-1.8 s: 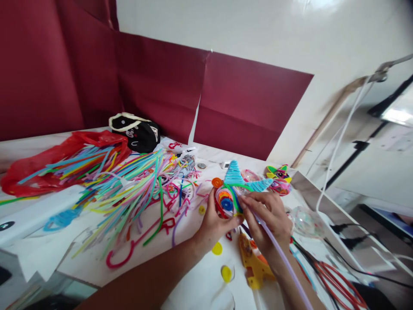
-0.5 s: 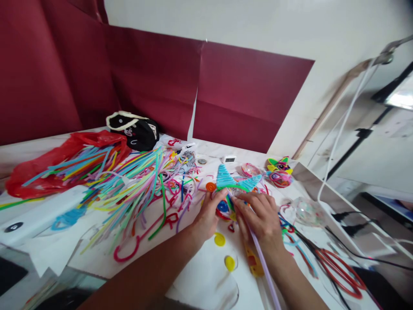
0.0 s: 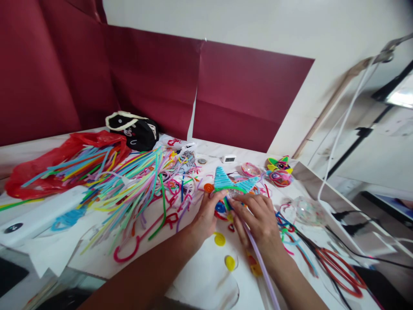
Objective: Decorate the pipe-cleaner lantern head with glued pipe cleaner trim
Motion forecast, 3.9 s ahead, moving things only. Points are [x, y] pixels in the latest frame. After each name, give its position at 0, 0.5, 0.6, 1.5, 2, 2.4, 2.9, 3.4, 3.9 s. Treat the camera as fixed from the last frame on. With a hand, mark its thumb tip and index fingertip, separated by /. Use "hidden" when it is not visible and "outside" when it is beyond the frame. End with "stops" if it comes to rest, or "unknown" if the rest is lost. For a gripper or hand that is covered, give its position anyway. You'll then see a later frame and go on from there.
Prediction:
long lavender pipe cleaner: [258, 254] [260, 256] [261, 256] [266, 282] [232, 261] stops
yellow hot glue gun: [252, 258] [252, 258] [252, 258] [252, 258] [252, 258] [252, 258] [262, 238] [241, 201] [235, 198]
left hand: [228, 191]/[224, 189] [228, 191]/[224, 189] [228, 190]/[225, 188] [223, 185]/[219, 182] [223, 185]/[221, 181] [225, 187]/[222, 182] [225, 188]/[220, 180] [230, 191]/[221, 180] [228, 189]/[223, 181]
right hand: [234, 211]/[228, 204] [238, 213]/[233, 207] [242, 211]/[237, 206] [248, 257]/[238, 251] [248, 250]/[236, 237] [280, 266]/[260, 242] [283, 262]/[269, 241] [259, 247]/[254, 223] [258, 255]/[255, 226]

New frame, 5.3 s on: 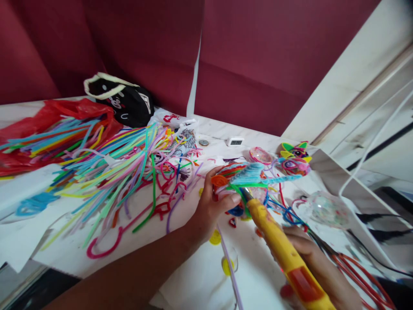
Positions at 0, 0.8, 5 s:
left hand: [239, 195]/[225, 168] [240, 197]/[224, 166] [232, 184]/[224, 163]

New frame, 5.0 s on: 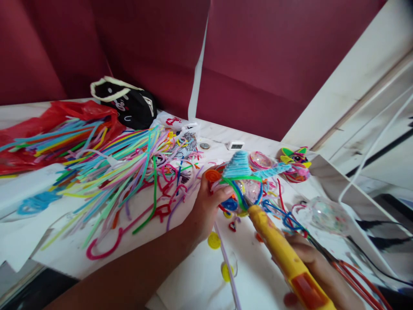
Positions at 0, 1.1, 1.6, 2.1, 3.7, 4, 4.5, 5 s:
colorful pipe-cleaner lantern head with blue ears: [243, 183] [240, 182] [238, 181] [238, 179] [236, 178] [236, 179] [230, 177] [232, 177]
left hand: [233, 187]/[225, 167] [229, 183]/[221, 167] [228, 181]/[221, 164] [226, 179]/[221, 166] [223, 177]/[220, 166] [222, 176]/[219, 166] [218, 172]/[216, 168] [221, 175]/[212, 171]

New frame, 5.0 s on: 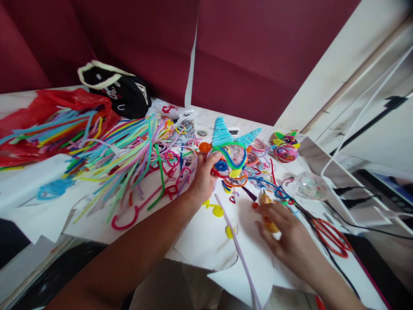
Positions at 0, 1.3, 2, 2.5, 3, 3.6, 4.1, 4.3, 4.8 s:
long lavender pipe cleaner: [236, 244] [250, 162] [305, 190] [306, 190] [302, 190] [299, 192] [295, 199] stops
yellow hot glue gun: [269, 215] [267, 228] stops
left hand: [222, 154]/[213, 152] [225, 158]/[213, 143] [225, 159]/[214, 144] [228, 159]/[214, 142] [227, 157]/[214, 144] [226, 158]/[215, 149] [224, 158]/[214, 161] [224, 159]/[215, 156] [225, 158]/[217, 152]
right hand: [261, 223]/[255, 214] [250, 171]/[242, 161] [249, 172]/[238, 165] [248, 171]/[236, 166] [244, 173]/[233, 167] [241, 175]/[231, 171] [239, 179]/[230, 172] [241, 181]/[231, 173] [245, 181]/[232, 174]

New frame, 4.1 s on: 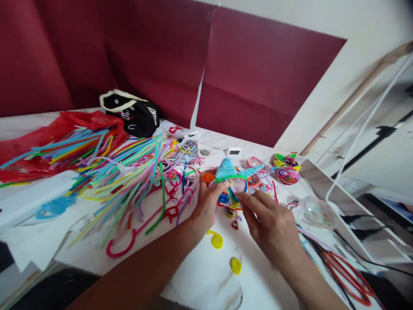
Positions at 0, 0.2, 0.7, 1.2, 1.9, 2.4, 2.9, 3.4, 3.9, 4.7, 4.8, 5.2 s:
long lavender pipe cleaner: [303, 231] [302, 231] [301, 231] [303, 231] [302, 227] [302, 224] [302, 222] [302, 222] [304, 224] [310, 229] [311, 230] [306, 226]
left hand: [228, 181]/[219, 183] [228, 182]/[219, 178] [229, 181]/[221, 174] [229, 180]/[218, 177] stops
right hand: [244, 204]/[235, 196] [245, 205]/[235, 197] [249, 206]/[236, 198] [249, 204]/[237, 199] [249, 205]/[237, 201] [250, 206]/[238, 202] [247, 208]/[238, 204] [250, 208]/[238, 205] [252, 211]/[239, 207] [252, 213]/[240, 209] stops

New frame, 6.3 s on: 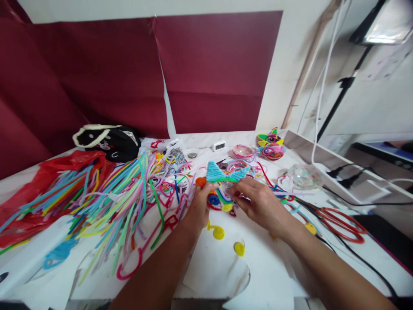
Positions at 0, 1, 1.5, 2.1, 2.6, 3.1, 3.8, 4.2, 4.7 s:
long lavender pipe cleaner: [281, 193] [226, 201] [227, 201] [228, 202] [228, 202] [229, 201] [229, 201] [229, 200] [231, 199]
right hand: [235, 195]/[231, 198] [235, 195]/[242, 198] [235, 196]/[240, 198] [235, 197]/[240, 197] [235, 198]/[239, 195] [237, 196]/[240, 194] [236, 197]/[242, 195] [238, 197]/[243, 195] [239, 193]/[244, 190]

